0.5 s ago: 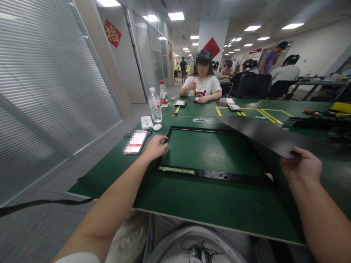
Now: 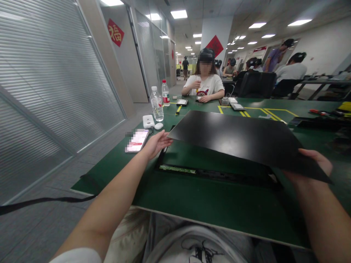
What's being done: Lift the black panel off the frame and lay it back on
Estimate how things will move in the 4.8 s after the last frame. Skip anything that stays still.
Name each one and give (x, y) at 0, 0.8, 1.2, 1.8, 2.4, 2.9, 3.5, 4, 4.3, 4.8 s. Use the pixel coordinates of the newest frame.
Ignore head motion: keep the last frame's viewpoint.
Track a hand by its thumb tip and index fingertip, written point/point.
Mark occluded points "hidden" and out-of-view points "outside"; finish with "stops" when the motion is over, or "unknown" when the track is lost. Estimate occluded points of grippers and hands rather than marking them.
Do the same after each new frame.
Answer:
black flat panel: (241, 139) (204, 140) (206, 143) (210, 146) (211, 147) (210, 146) (210, 147) (206, 142) (210, 145) (211, 146)
left hand: (166, 129)/(170, 134) (157, 130)/(161, 125) (162, 133)/(164, 128) (170, 139)/(172, 133) (172, 140)/(173, 136) (173, 140)/(173, 136) (172, 139)/(172, 134) (165, 133)/(166, 129) (172, 137)/(172, 132) (173, 140)/(173, 135)
right hand: (295, 151)/(294, 143) (260, 156)/(255, 149) (261, 154)/(261, 148) (262, 154)/(264, 151) (263, 155)/(265, 152) (263, 155)/(263, 153) (264, 154)/(265, 153) (265, 151)/(266, 150) (266, 152)/(268, 151) (262, 154)/(263, 154)

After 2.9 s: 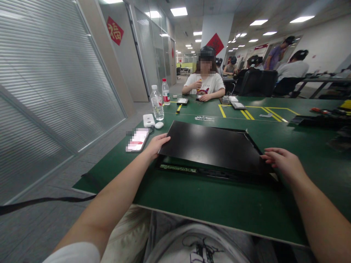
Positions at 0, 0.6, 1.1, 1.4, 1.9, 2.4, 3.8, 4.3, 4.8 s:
left hand: (173, 139)/(174, 135) (172, 138)/(173, 133) (165, 132)/(166, 128) (172, 136)/(173, 131) (174, 139)/(174, 134) (174, 140)/(174, 136) (174, 142)/(174, 135) stops
right hand: (264, 154)/(264, 152) (265, 153)/(266, 151) (266, 150)/(267, 148) (267, 151)/(269, 150) (263, 153)/(264, 153) (261, 154)/(262, 155) (260, 155)/(260, 156) stops

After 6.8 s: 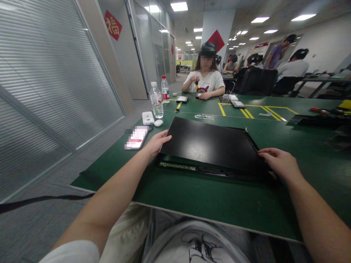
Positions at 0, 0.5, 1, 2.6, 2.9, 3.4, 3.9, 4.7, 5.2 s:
left hand: (174, 138)/(175, 130) (173, 138)/(174, 129) (173, 140)/(174, 132) (174, 146)/(171, 142) (174, 146)/(172, 135) (172, 163)/(178, 146) (174, 163)/(182, 148) (175, 160)/(180, 148) (165, 144)/(173, 141)

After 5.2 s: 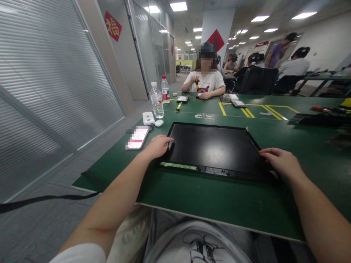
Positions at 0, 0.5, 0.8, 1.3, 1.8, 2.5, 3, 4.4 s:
left hand: (166, 144)/(174, 141) (164, 146)/(175, 143) (165, 146)/(174, 141) (166, 143)/(168, 142) (169, 138)/(172, 136) (170, 134)/(168, 131) (173, 136)/(169, 130) (178, 145)/(174, 139)

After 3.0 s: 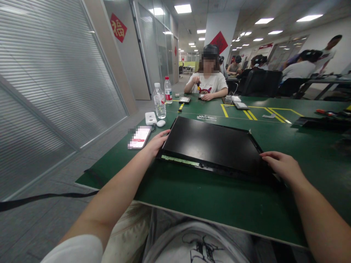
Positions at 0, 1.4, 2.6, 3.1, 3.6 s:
black flat panel: (215, 144) (214, 146) (216, 138) (225, 136) (231, 139)
left hand: (175, 136)/(171, 130) (180, 145)/(175, 140) (176, 137)/(176, 130) (175, 136)/(174, 129) (177, 138)/(175, 131)
right hand: (264, 158)/(260, 158) (263, 157)/(261, 158) (265, 153)/(265, 154) (285, 146)/(278, 143) (288, 145)/(273, 145)

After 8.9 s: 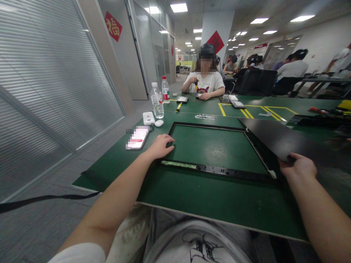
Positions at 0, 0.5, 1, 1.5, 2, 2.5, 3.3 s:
black flat panel: (285, 140) (285, 139) (273, 132) (248, 131) (236, 136) (220, 137) (206, 138)
left hand: (174, 147)/(175, 144) (174, 147)/(175, 144) (173, 143)/(175, 141) (169, 125)/(173, 133) (163, 127)/(170, 130) (163, 130)/(166, 126) (161, 128)/(165, 121)

